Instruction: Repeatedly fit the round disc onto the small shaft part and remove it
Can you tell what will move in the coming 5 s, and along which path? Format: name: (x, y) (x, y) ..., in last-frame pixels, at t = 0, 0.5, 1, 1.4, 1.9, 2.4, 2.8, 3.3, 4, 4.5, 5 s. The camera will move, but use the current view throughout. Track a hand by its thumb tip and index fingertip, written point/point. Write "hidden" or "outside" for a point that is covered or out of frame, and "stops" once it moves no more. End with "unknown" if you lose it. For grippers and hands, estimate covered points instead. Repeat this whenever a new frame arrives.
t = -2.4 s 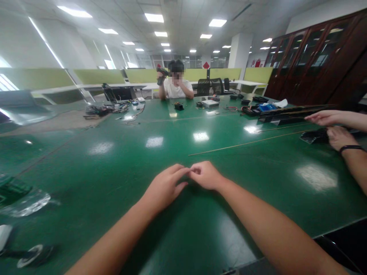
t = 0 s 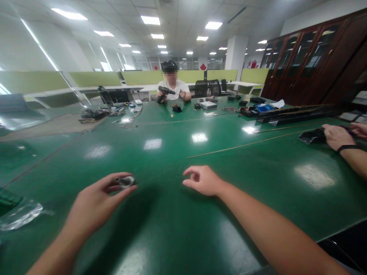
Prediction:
small metal shaft with round disc: (126, 182) (181, 178) (181, 179) (181, 181) (180, 178) (179, 177) (176, 176) (180, 178) (178, 177) (176, 176) (174, 174)
left hand: (149, 184)/(144, 176) (182, 182)/(183, 174) (181, 183)/(184, 175) (181, 184)/(185, 178) (183, 184)/(183, 174) (184, 182)/(182, 174) (180, 180)/(181, 171) (183, 183)/(183, 174) (182, 181)/(182, 173) (179, 180)/(180, 172) (178, 178)/(177, 170)
right hand: (184, 184)/(184, 178) (186, 181)/(181, 176) (186, 183)/(181, 175) (186, 182)/(183, 177) (186, 182)/(183, 178) (186, 180)/(183, 178) (188, 179)/(185, 170) (188, 181)/(185, 178) (188, 180)/(187, 177) (189, 178)/(189, 175) (192, 175)/(191, 173)

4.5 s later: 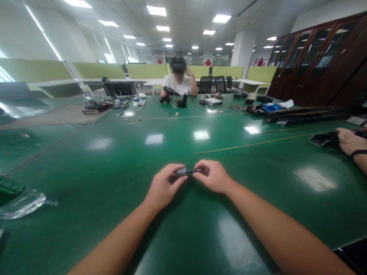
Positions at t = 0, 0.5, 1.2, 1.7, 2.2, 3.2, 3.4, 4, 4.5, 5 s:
small metal shaft with round disc: (183, 172) (181, 171) (152, 170) (112, 199) (18, 271) (18, 271) (18, 271) (150, 193) (189, 170) (185, 175)
left hand: (185, 176)/(185, 168) (184, 175)/(183, 166) (163, 174)/(157, 166) unknown
right hand: (195, 174)/(194, 172) (198, 172)/(197, 170) (201, 159)/(203, 172) (193, 168)/(198, 177) (191, 176)/(195, 177) (186, 185)/(190, 183) (188, 184)/(191, 183) (188, 184)/(191, 183) (193, 179)/(191, 169) (192, 180)/(188, 174)

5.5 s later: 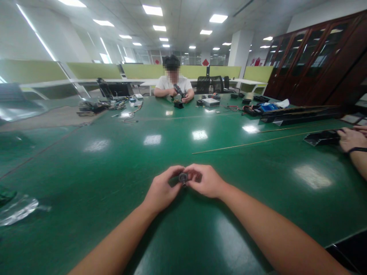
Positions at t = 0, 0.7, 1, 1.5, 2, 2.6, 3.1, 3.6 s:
right hand: (188, 183)/(182, 175) (185, 183)/(182, 174) (186, 182)/(185, 169) (187, 182)/(186, 172) (189, 180)/(186, 174) (189, 181)/(186, 178) (190, 181)/(188, 178) (191, 179)/(191, 176)

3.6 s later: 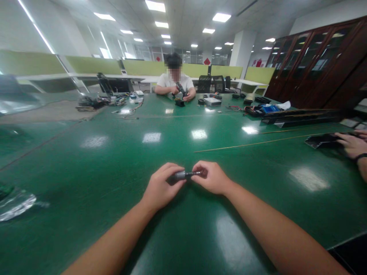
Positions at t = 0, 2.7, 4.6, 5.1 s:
left hand: (183, 179)/(185, 172) (185, 193)/(195, 184) unknown
right hand: (193, 178)/(193, 174) (188, 187)/(188, 184) (185, 193)/(185, 187) (186, 193)/(186, 187)

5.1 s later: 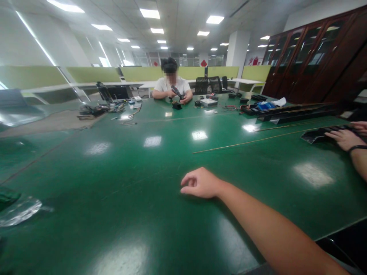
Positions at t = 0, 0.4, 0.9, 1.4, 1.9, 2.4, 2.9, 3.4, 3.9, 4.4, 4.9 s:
right hand: (181, 193)/(182, 187) (181, 194)/(182, 188) (184, 189)/(186, 185) (185, 186)/(189, 184) (184, 184)/(186, 182) (185, 181)/(185, 174) (187, 180)/(185, 176) (188, 180)/(186, 177) (188, 179)/(187, 177) (189, 177)/(188, 175) (189, 176)/(189, 175)

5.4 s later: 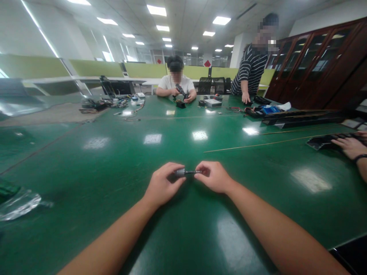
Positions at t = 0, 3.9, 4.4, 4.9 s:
small metal shaft with round disc: (182, 173) (12, 270) (74, 220) (107, 194)
right hand: (196, 176)/(196, 175) (186, 188)/(189, 184) stops

